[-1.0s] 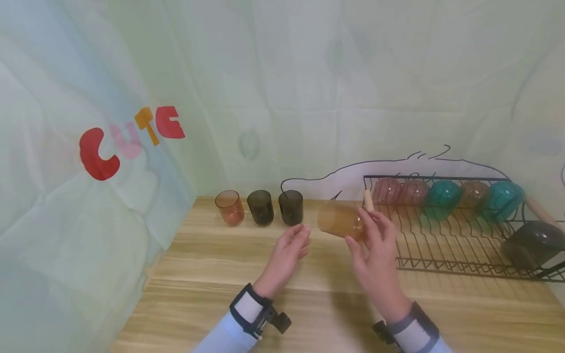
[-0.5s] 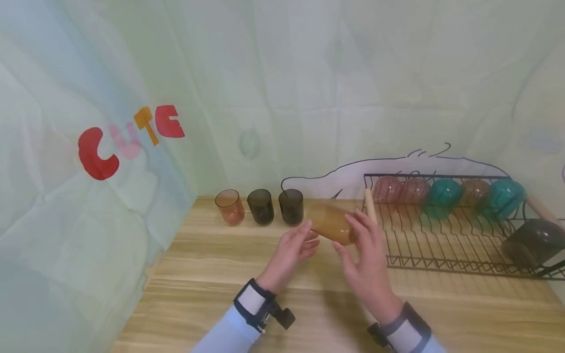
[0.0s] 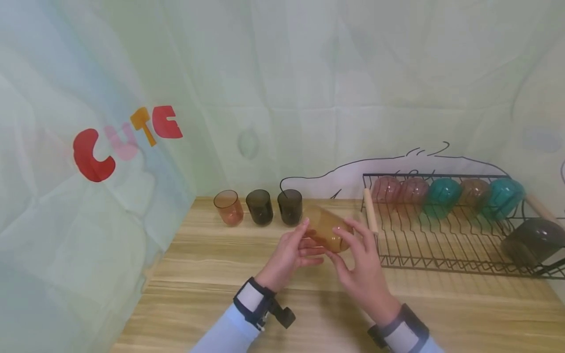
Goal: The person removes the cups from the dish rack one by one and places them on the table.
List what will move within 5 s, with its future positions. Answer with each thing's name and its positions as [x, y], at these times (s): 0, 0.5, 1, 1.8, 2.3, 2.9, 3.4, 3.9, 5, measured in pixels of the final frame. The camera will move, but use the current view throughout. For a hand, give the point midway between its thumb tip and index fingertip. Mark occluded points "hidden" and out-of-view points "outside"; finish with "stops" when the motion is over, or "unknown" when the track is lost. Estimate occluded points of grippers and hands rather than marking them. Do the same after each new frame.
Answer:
amber translucent cup: [327, 228] [325, 231] [323, 229] [318, 214] [313, 208] [322, 208] [327, 209] [324, 206] [322, 205]
left hand: [305, 225] [303, 224] [301, 220] [294, 205] [296, 202] [309, 202] [316, 204] [313, 201] [309, 201]
right hand: [321, 241] [319, 243] [321, 242] [359, 241] [385, 253] [388, 263] [391, 267] stops

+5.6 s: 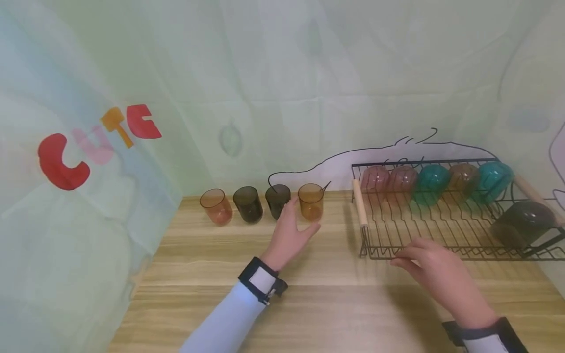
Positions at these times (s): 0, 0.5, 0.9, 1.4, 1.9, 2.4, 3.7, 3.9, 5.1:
dark smoky translucent cup: [523, 224] [523, 224] [523, 224] [509, 225] [505, 227] [504, 221] [349, 218] [341, 218] [315, 230]
left hand: [296, 208] [277, 221] [274, 230] [277, 234] [278, 237] [278, 236] [285, 228] [287, 225] [293, 217]
right hand: [382, 260] [425, 223] [488, 203] [497, 210] [499, 212] [497, 203] [352, 210] [346, 211] [314, 237]

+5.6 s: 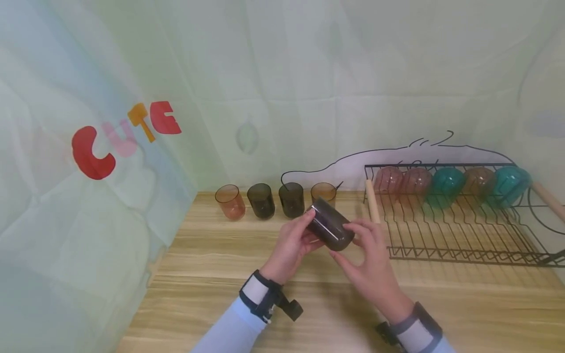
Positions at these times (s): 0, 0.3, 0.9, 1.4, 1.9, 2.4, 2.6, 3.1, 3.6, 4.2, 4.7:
dark smoky translucent cup: [330, 225] [325, 226] [287, 214] [248, 211] [230, 219] [224, 223] stops
left hand: [307, 213] [304, 215] [271, 206] [237, 205] [218, 212] [213, 217] [212, 217] [209, 218] [207, 213] [254, 208] [289, 223]
right hand: [327, 239] [332, 241] [371, 248] [375, 258] [376, 259] [377, 258] [378, 259] [378, 258] [378, 258] [385, 224] [382, 196]

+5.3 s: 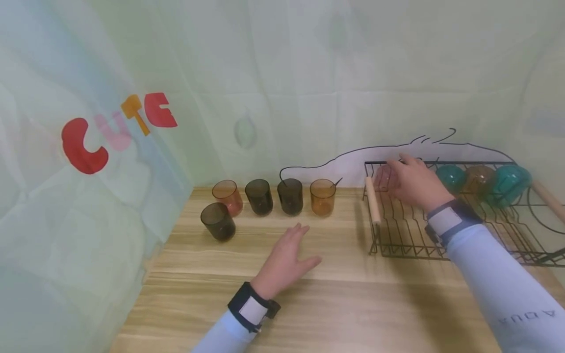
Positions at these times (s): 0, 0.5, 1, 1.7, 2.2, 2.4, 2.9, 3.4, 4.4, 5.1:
pink translucent cup: [385, 178] [383, 178] [385, 179] [395, 177] [368, 188] [358, 193] [339, 206] [336, 211] [333, 218] [332, 217]
right hand: [377, 175] [371, 176] [374, 182] [384, 172] [364, 185] [354, 193] [336, 209] [332, 215] [325, 226] [328, 226]

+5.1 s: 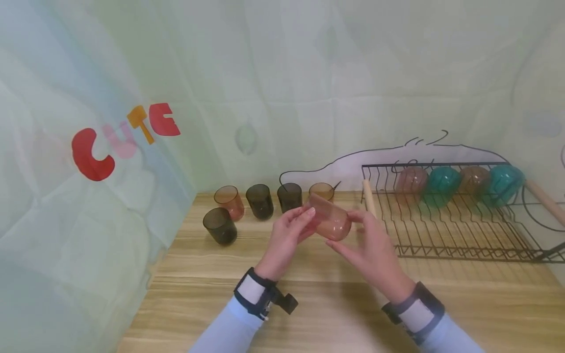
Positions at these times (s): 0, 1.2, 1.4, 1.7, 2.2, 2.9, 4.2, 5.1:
pink translucent cup: [329, 219] [263, 213] [259, 219] [256, 223] stops
left hand: [302, 209] [251, 208] [250, 213] [247, 218] [244, 219] [241, 219] [296, 226] [307, 244]
right hand: [326, 227] [366, 246] [368, 250] [372, 256] [375, 256] [375, 256] [390, 186] [392, 179]

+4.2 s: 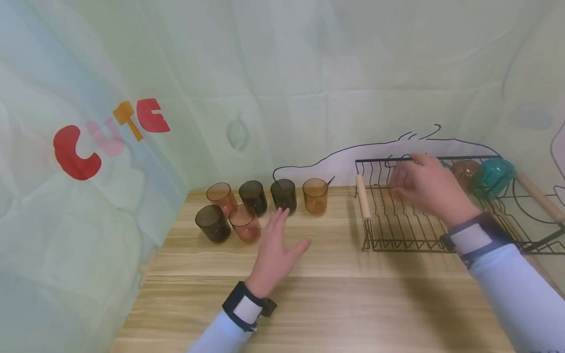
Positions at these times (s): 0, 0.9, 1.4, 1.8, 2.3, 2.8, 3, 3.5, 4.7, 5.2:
pink translucent cup: [403, 176] [398, 176] [399, 177] [395, 176] [377, 179] [352, 189] [348, 193] [332, 204] [326, 218] [326, 218]
left hand: [289, 223] [300, 241] [302, 244] [301, 240] [297, 225] [293, 218] [292, 215] [293, 211] stops
right hand: [382, 182] [385, 174] [387, 178] [379, 174] [364, 180] [347, 190] [341, 194] [330, 209] [319, 224] [319, 226]

